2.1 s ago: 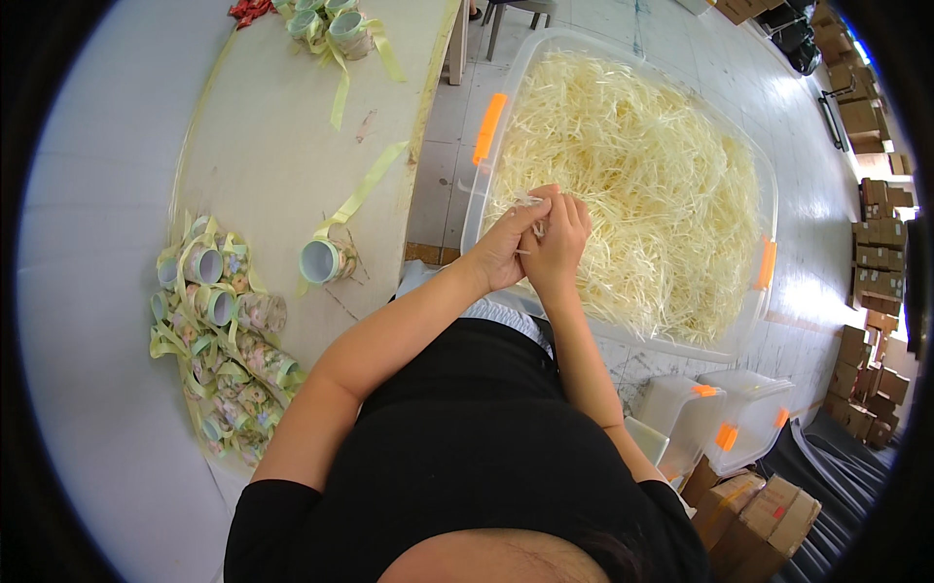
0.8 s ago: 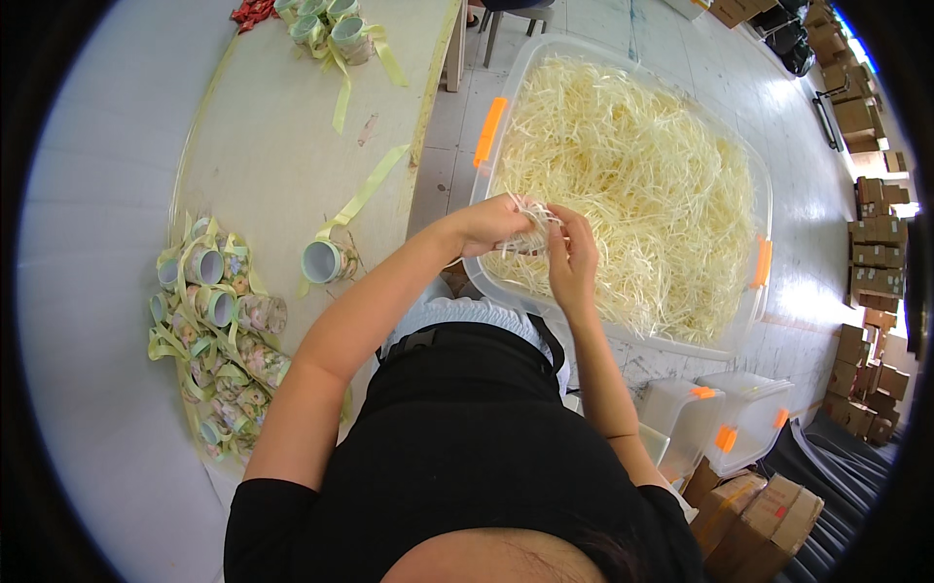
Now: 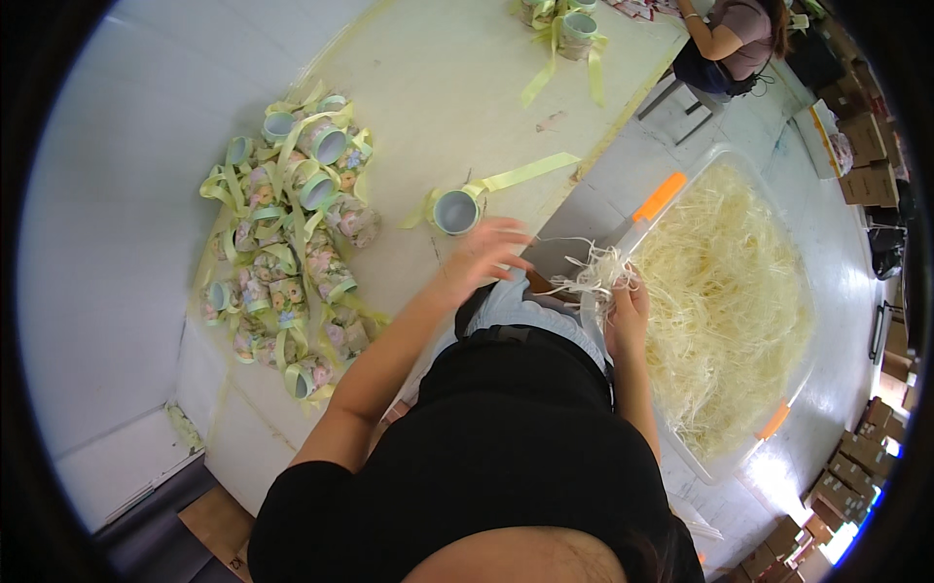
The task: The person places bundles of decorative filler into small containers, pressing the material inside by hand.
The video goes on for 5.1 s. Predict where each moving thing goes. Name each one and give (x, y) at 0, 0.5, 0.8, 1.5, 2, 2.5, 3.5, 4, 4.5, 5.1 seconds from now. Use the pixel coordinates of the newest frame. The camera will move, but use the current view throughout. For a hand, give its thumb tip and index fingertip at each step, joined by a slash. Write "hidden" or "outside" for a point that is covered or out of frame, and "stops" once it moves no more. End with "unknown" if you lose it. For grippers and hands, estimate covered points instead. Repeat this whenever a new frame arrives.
floral cup with yellow ribbon: (455, 211) (466, 215) (531, 223) (546, 232) (563, 247) (561, 240) (561, 237) (602, 282) (576, 257) (578, 272)
bundle of shredded paper filler: (601, 274) (623, 250) (666, 185) (565, 229) (574, 246) (579, 233) (566, 237) (604, 297) (582, 251) (584, 276)
left hand: (508, 248)/(515, 224) (483, 238)/(444, 185) (538, 261)/(507, 169) (559, 279)/(529, 160) (577, 276)/(554, 177) (567, 272)/(553, 188) (577, 270)/(522, 179) (604, 309)/(610, 234) (600, 292)/(565, 212) (595, 308)/(588, 236)
right hand: (615, 278)/(616, 257) (638, 254)/(625, 240) (671, 194)/(663, 150) (620, 265)/(610, 224) (598, 299)/(577, 272) (579, 294)/(564, 271) (621, 323)/(599, 272) (633, 323)/(618, 298) (617, 323)/(597, 294) (630, 320)/(619, 301)

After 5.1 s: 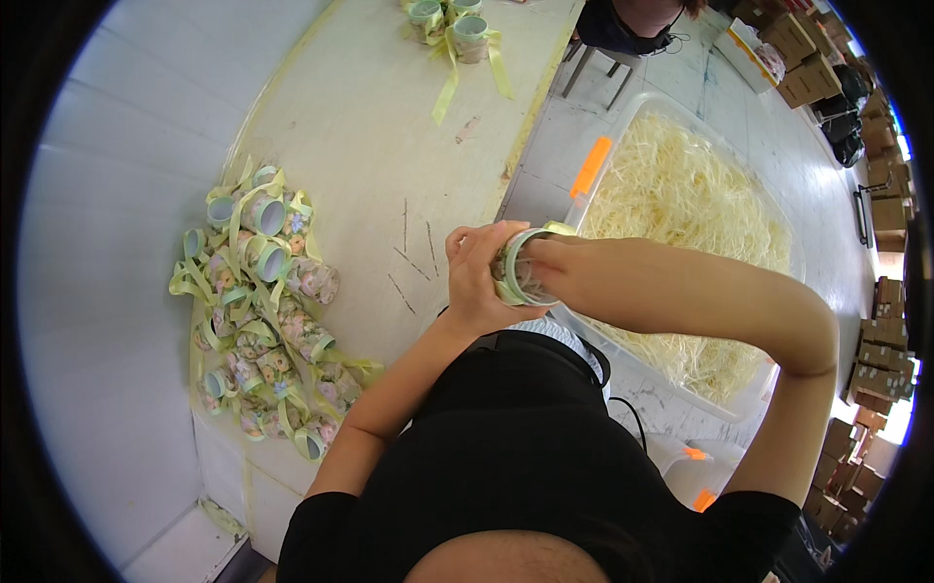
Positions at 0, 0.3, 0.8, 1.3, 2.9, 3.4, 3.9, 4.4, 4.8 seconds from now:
floral cup with yellow ribbon: (522, 267) (538, 276) (513, 264) (489, 242) (526, 265) (543, 272) (525, 268) (536, 278) (522, 272)
bundle of shredded paper filler: (528, 270) (522, 267) (512, 264) (490, 240) (526, 266) stops
left hand: (552, 296)/(518, 231) (557, 296)/(530, 239) (547, 293)/(483, 229) (511, 267)/(453, 200) (538, 286)/(506, 216) (547, 305)/(549, 251) (535, 298)/(505, 220) (551, 304)/(525, 243) (537, 300)/(501, 231)
right hand: (584, 298)/(569, 283) (583, 313)/(563, 297) (583, 302)/(558, 292) (562, 279)/(565, 256) (559, 269)/(558, 257) (553, 307)/(546, 298) (576, 310)/(550, 284) (554, 315)/(532, 294) (575, 327)/(552, 296)

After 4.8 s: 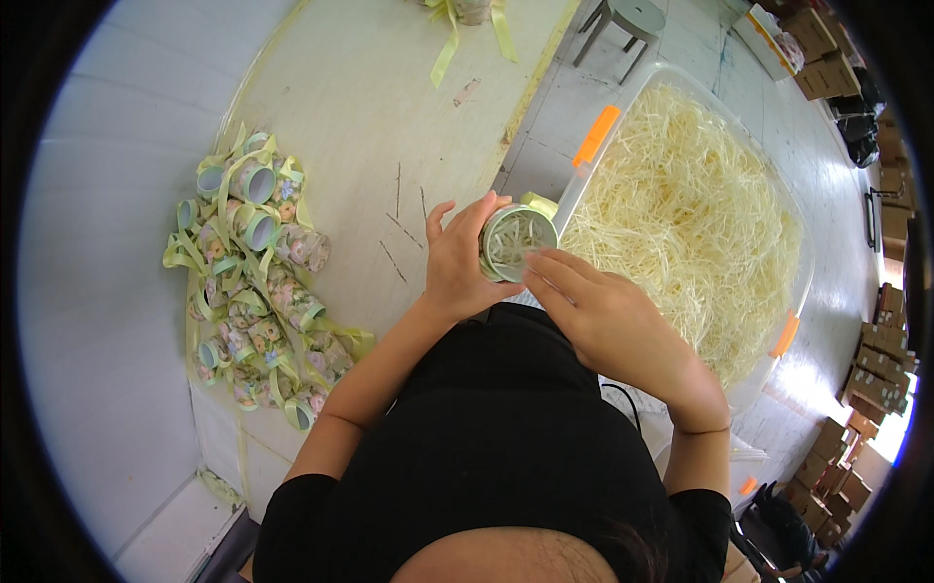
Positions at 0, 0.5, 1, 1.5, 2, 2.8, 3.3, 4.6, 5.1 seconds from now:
floral cup with yellow ribbon: (515, 243) (511, 253) (507, 248) (526, 252) (508, 243) (479, 193) (436, 29) outside outside
bundle of shredded paper filler: (515, 242) (515, 245) (511, 248) (526, 256) (509, 244) (480, 202) (436, 29) hidden hidden
left hand: (531, 274)/(493, 199) (532, 286)/(497, 214) (528, 281)/(490, 202) (540, 280)/(515, 209) (526, 270)/(474, 198) (493, 229)/(460, 169) (456, 38)/(413, 30) (327, 312)/(303, 305) (294, 303)/(285, 295)
right hand: (569, 308)/(544, 273) (540, 296)/(513, 274) (567, 269)/(549, 239) (566, 283)/(542, 268) (606, 289)/(576, 267) (543, 266)/(520, 235) (619, 349)/(619, 321) (643, 165)/(648, 142) (623, 257)/(626, 240)

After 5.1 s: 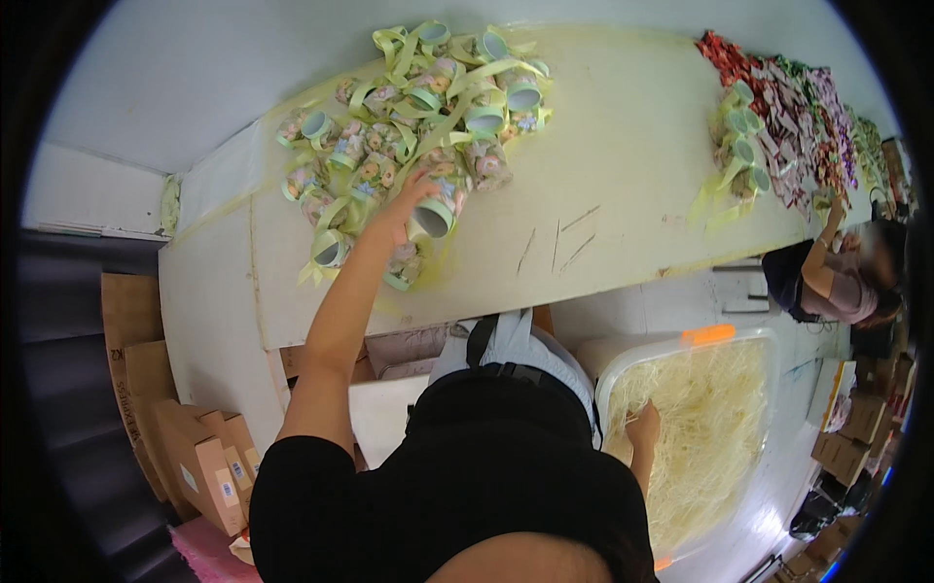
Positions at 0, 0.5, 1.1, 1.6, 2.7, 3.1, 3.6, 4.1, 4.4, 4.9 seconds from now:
floral cup with yellow ribbon: (439, 207) (545, 241) (539, 228) stops
bundle of shredded paper filler: (639, 412) (724, 411) (707, 443) (716, 458) (694, 425) (661, 405) (656, 418) (681, 423) (695, 424) (691, 378)
left hand: (441, 187)/(428, 172) (532, 205)/(546, 221) (491, 218)/(480, 197) (654, 409)/(696, 386) (682, 445)/(694, 435) (673, 394)/(675, 401) (642, 411)/(650, 416) (668, 420)/(709, 415) (663, 428)/(679, 412) (696, 371)/(703, 373)
right hand: (630, 410)/(641, 403) (716, 409)/(715, 407) (732, 445)/(732, 434) (742, 466)/(739, 471) (673, 434)/(686, 430) (652, 420)/(673, 410) (695, 405)/(685, 387) (693, 428)/(691, 413) (721, 429)/(720, 419) (681, 381)/(706, 380)

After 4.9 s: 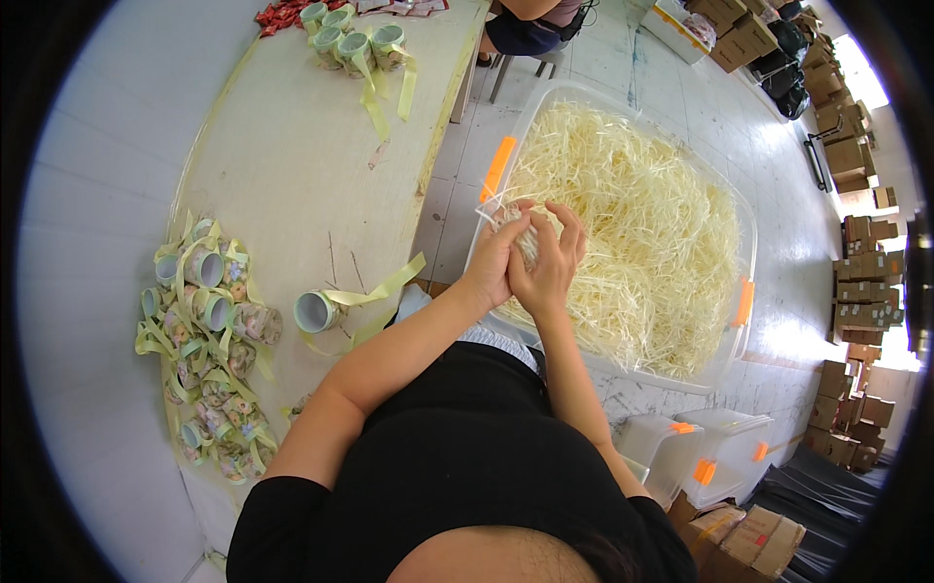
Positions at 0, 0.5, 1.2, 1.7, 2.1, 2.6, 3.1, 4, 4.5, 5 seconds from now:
floral cup with yellow ribbon: (318, 310) (318, 310) (318, 310) (319, 310) (332, 295) (361, 271) (309, 258) (365, 250) (364, 263) (358, 263)
bundle of shredded paper filler: (522, 226) (550, 237) (436, 250) (365, 261) (312, 301) (305, 282) (297, 255) hidden hidden (346, 270)
left hand: (519, 217)/(529, 205) (553, 223)/(560, 215) (494, 281)/(509, 221) (325, 326)/(288, 308) (350, 299)/(310, 290) (372, 294)/(326, 258) (328, 288)/(285, 246) (381, 311)/(348, 229) (387, 324)/(338, 225) (375, 328)/(326, 228)
right hand: (519, 241)/(531, 211) (579, 251)/(575, 223) (492, 254)/(473, 250) (352, 252)/(350, 241) (320, 297)/(305, 282) (373, 285)/(358, 289) (371, 231)/(301, 235) (407, 263)/(381, 270) (405, 289)/(353, 293) (459, 239)/(368, 266)

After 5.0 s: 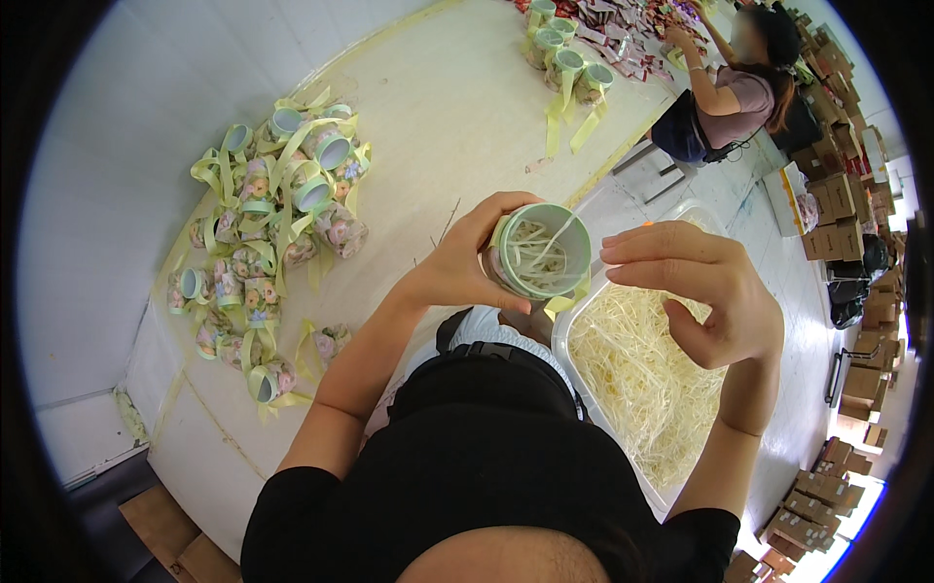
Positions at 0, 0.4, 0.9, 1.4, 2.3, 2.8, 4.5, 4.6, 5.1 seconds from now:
floral cup with yellow ribbon: (539, 251) (546, 278) (546, 261) (564, 280) (544, 233) (552, 254) (572, 238) (549, 201) (521, 100)
bundle of shredded paper filler: (537, 251) (541, 256) (545, 262) hidden hidden hidden (570, 238) (547, 205) (520, 100)
left hand: (530, 313)/(539, 205) (542, 324)/(567, 229) (540, 312)/(542, 214) (550, 307)/(572, 236) (545, 292)/(553, 189) (536, 318)/(562, 210) (560, 287)/(568, 204) (546, 237)/(538, 169) (527, 116)/(504, 86)
right hand: (680, 295)/(624, 272) (581, 314)/(563, 297) (621, 309)/(609, 288) (576, 334)/(591, 303) (622, 258)/(570, 262) (633, 305)/(599, 288) (623, 290)/(593, 258) (640, 289)/(627, 251) (607, 443)/(619, 424)

